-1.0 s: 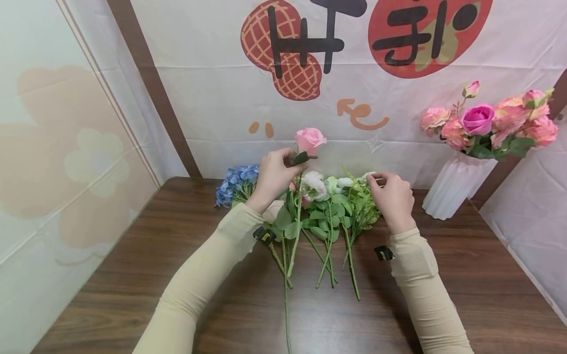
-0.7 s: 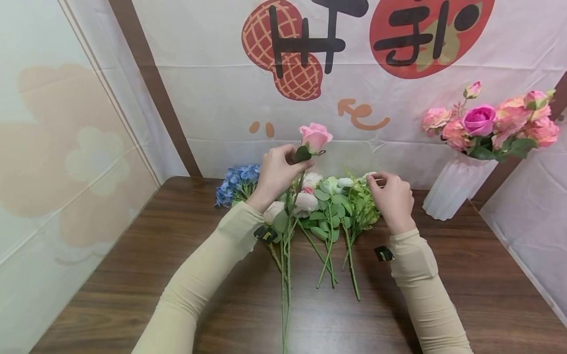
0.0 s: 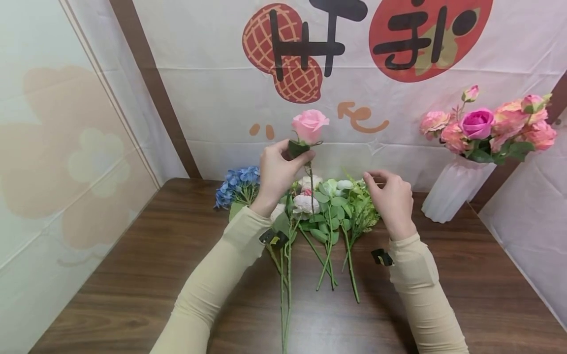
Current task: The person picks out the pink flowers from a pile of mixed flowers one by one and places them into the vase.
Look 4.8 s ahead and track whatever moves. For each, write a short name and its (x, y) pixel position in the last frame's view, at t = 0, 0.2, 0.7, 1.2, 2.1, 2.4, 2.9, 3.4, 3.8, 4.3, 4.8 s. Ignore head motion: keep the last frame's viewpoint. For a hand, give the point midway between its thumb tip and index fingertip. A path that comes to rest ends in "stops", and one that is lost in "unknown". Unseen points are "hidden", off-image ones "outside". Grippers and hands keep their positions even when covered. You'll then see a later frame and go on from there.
light pink rose: (310, 129) (314, 131) (308, 139) (305, 148) (306, 150) (309, 147) (331, 140) (369, 128) (406, 115) (465, 95) (536, 73)
left hand: (299, 153) (306, 155) (309, 158) (309, 162) (313, 163) (304, 164) (275, 167) (249, 172) (232, 178) (218, 183) (203, 187)
right hand: (352, 172) (350, 170) (338, 170) (326, 175) (326, 181) (330, 178) (351, 169) (384, 158) (414, 150) (460, 136) (499, 119)

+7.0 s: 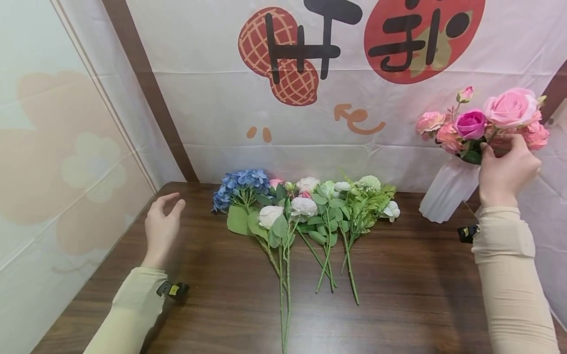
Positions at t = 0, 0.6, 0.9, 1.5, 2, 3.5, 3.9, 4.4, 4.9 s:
light pink rose: (511, 110) (510, 112) (512, 112) (506, 116) (502, 127) (496, 136) stops
right hand: (480, 136) (489, 117) (488, 122) (485, 128) (480, 140) (411, 171) (363, 176) (339, 179) (343, 179)

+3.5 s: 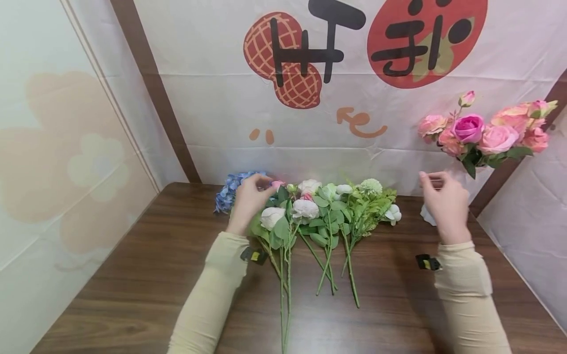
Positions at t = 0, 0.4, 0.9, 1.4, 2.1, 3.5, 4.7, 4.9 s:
large coral-pink rose: (307, 197) (307, 197) hidden hidden hidden (312, 167) (297, 147) (297, 147)
left hand: (263, 184) (294, 186) (307, 206) (301, 204) (302, 206) (303, 184) (303, 163) (304, 164)
right hand: (413, 174) (365, 178) (341, 181) (346, 181) (347, 181) (341, 179) (318, 176) (321, 176)

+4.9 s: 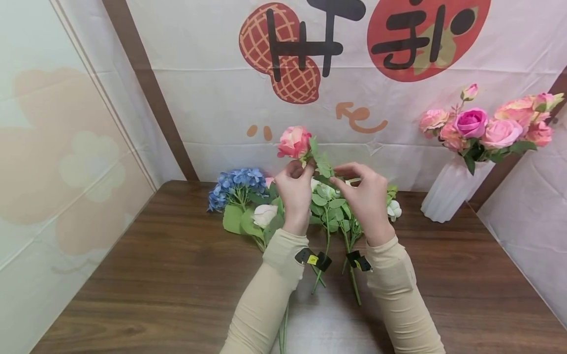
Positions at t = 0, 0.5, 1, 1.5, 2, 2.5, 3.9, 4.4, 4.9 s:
large coral-pink rose: (296, 144) (293, 146) (299, 147) (336, 127) (379, 111) (433, 95) (554, 66) (548, 61) (536, 79)
left hand: (303, 161) (300, 157) (305, 161) (273, 159) (242, 165) (219, 172) (163, 196) (154, 195) (153, 195)
right hand: (320, 173) (321, 174) (328, 173) (363, 154) (399, 140) (442, 131) (500, 111) (499, 108) (487, 122)

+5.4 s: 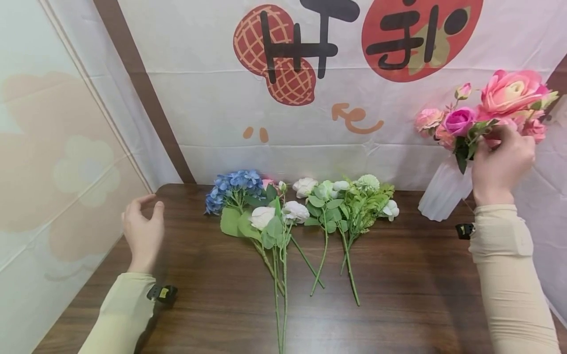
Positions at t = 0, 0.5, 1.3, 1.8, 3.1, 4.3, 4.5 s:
large coral-pink rose: (512, 95) (516, 94) (511, 109) (493, 105) hidden (518, 109) (519, 111)
left hand: (145, 199) (143, 198) (138, 197) (137, 197) (142, 200) (161, 194) (167, 191)

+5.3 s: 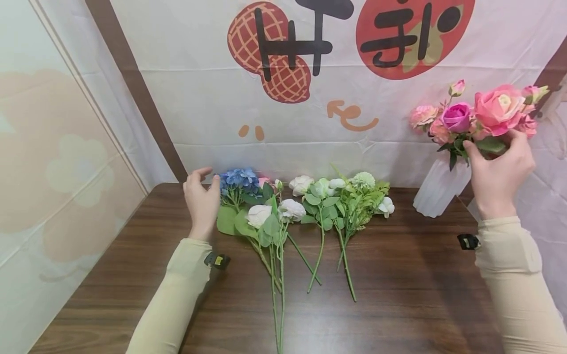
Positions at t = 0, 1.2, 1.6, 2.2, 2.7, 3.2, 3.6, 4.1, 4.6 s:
small pink rosebud: (264, 182) (264, 182) (264, 182) (264, 182) (264, 182) (263, 181) (264, 179) (273, 169) (278, 154)
left hand: (204, 172) (260, 182) (265, 199) (258, 207) (256, 205) (259, 199) (258, 200) (265, 197) (267, 184)
right hand: (470, 132) (383, 165) (358, 175) (357, 175) unknown

